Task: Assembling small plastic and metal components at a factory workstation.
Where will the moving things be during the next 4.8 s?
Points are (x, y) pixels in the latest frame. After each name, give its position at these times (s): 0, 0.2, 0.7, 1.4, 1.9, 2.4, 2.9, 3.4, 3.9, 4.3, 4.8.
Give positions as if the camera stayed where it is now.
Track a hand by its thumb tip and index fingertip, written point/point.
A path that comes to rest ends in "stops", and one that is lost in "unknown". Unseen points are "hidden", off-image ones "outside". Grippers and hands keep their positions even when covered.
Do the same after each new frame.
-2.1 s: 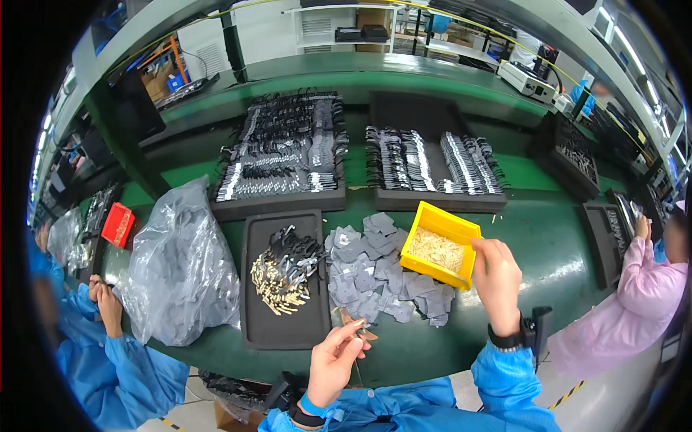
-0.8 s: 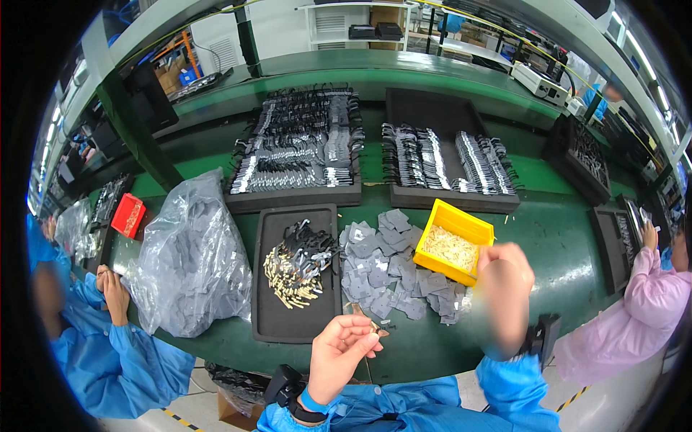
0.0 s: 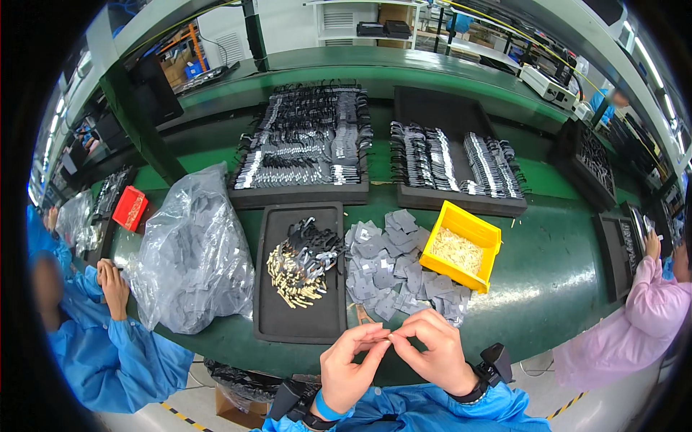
black flex cable with silver tabs: (386, 338) (385, 334) (363, 332) (387, 347) (390, 346) (395, 350) (437, 361) (436, 343) (443, 327) (440, 320) (438, 316)
left hand: (384, 342)/(377, 326) (381, 340)/(376, 322) (376, 330)/(373, 316) (379, 335)/(376, 312) (374, 335)/(377, 316) (392, 336)/(391, 311) (412, 325)/(418, 309) (426, 319)/(430, 303) (422, 297)/(417, 287) (416, 296)/(411, 288) (412, 291)/(401, 285)
right hand: (395, 339)/(402, 335) (392, 338)/(399, 337) (497, 254)/(499, 252) (447, 320)/(439, 313) (490, 248)/(497, 245) (410, 360)/(402, 357) (437, 375)/(439, 377) (445, 355)/(447, 360) (450, 324)/(448, 333) (441, 325)/(442, 332) (444, 326)/(441, 330)

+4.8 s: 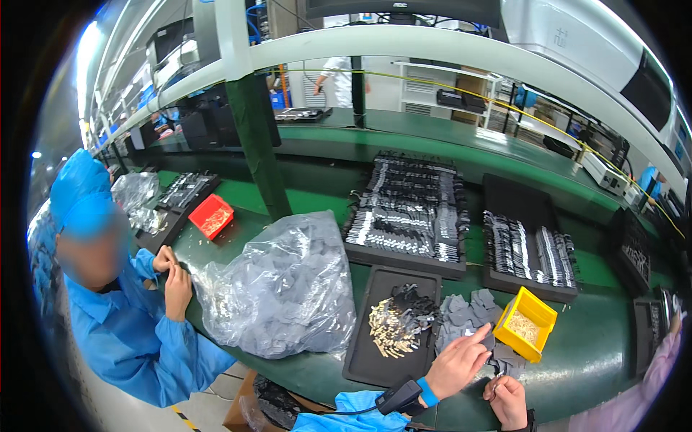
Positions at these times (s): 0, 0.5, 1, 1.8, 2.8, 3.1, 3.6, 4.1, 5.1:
black flex cable with silver tabs: (496, 377) (494, 380) (490, 385) (488, 386) (502, 361) (483, 350) (482, 349) (476, 353) (476, 353)
left hand: (487, 354)/(483, 348) (490, 359)/(489, 351) (487, 359)/(488, 349) (486, 360)/(487, 347) (465, 336)/(472, 322) (466, 344)/(466, 324) (471, 348)/(475, 342) stops
right hand: (500, 386)/(496, 389) (496, 386)/(494, 390) (493, 388)/(490, 391) (489, 391)/(487, 394) (503, 358)/(504, 360) (486, 353)/(483, 354) (485, 355)/(481, 357) (479, 358)/(476, 359) unknown

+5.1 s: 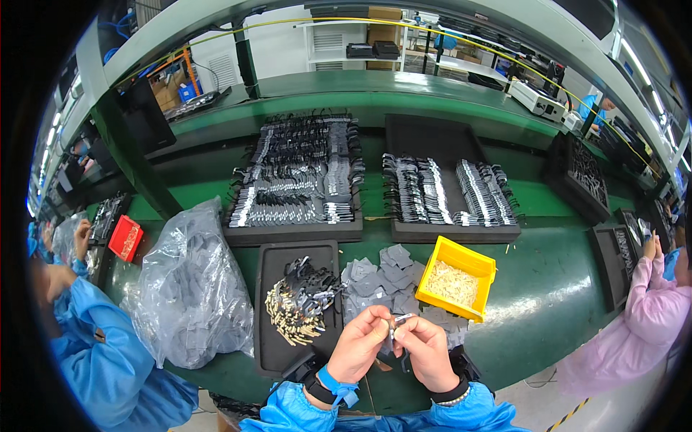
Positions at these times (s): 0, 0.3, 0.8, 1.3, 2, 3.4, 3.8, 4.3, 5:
left hand: (384, 322)/(388, 319) (386, 323)/(388, 319) (384, 322)/(391, 318) (384, 322)/(389, 319) (387, 326)/(387, 322) (384, 327)/(387, 323) (387, 327)/(391, 317) (390, 330)/(400, 310) (383, 332)/(386, 325)

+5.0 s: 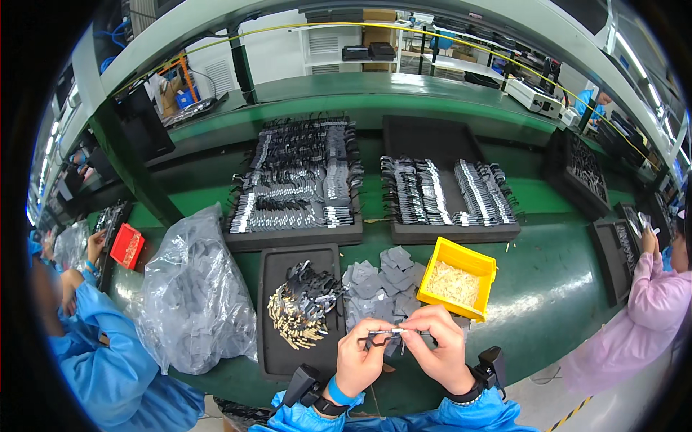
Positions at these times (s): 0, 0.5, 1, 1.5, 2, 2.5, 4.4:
black flex cable with silver tabs: (389, 334) (388, 334) (389, 337) (389, 337) (385, 324) (380, 325) (373, 323)
gray fabric patch: (393, 343) (393, 342) (392, 343) (394, 343) (394, 329) (385, 334) (380, 329)
left hand: (386, 334)/(388, 327) (392, 338)/(389, 329) (391, 336)/(389, 331) (391, 339)/(390, 326) (388, 329)/(380, 311) stops

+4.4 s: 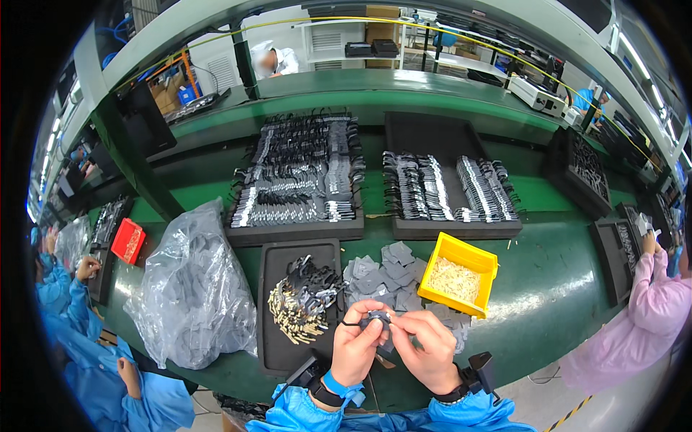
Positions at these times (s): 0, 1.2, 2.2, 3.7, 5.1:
black flex cable with silver tabs: (373, 318) (368, 323) (370, 321) (378, 324) (384, 327)
gray fabric patch: (379, 324) (376, 330) (376, 326) (382, 330) (389, 336)
right hand: (396, 327)/(398, 321) (389, 336)/(396, 330) (388, 340)/(390, 330) (400, 330)/(398, 330) (402, 329)/(403, 325)

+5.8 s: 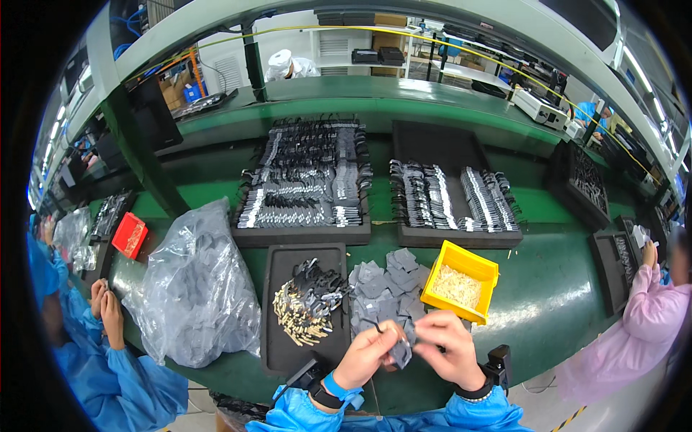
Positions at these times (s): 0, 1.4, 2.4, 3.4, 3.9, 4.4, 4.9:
black flex cable with silver tabs: (394, 336) (465, 217) hidden hidden hidden hidden hidden
gray fabric patch: (401, 348) (468, 220) hidden hidden hidden hidden hidden
left hand: (386, 327)/(397, 339) (418, 353)/(436, 353) (297, 327)/(287, 325) (280, 330)/(273, 329) (283, 330)/(279, 330) (278, 329)/(268, 319) (280, 331)/(276, 326)
right hand: (415, 346)/(415, 331) (468, 212)/(466, 212) (385, 386)/(379, 381) stops

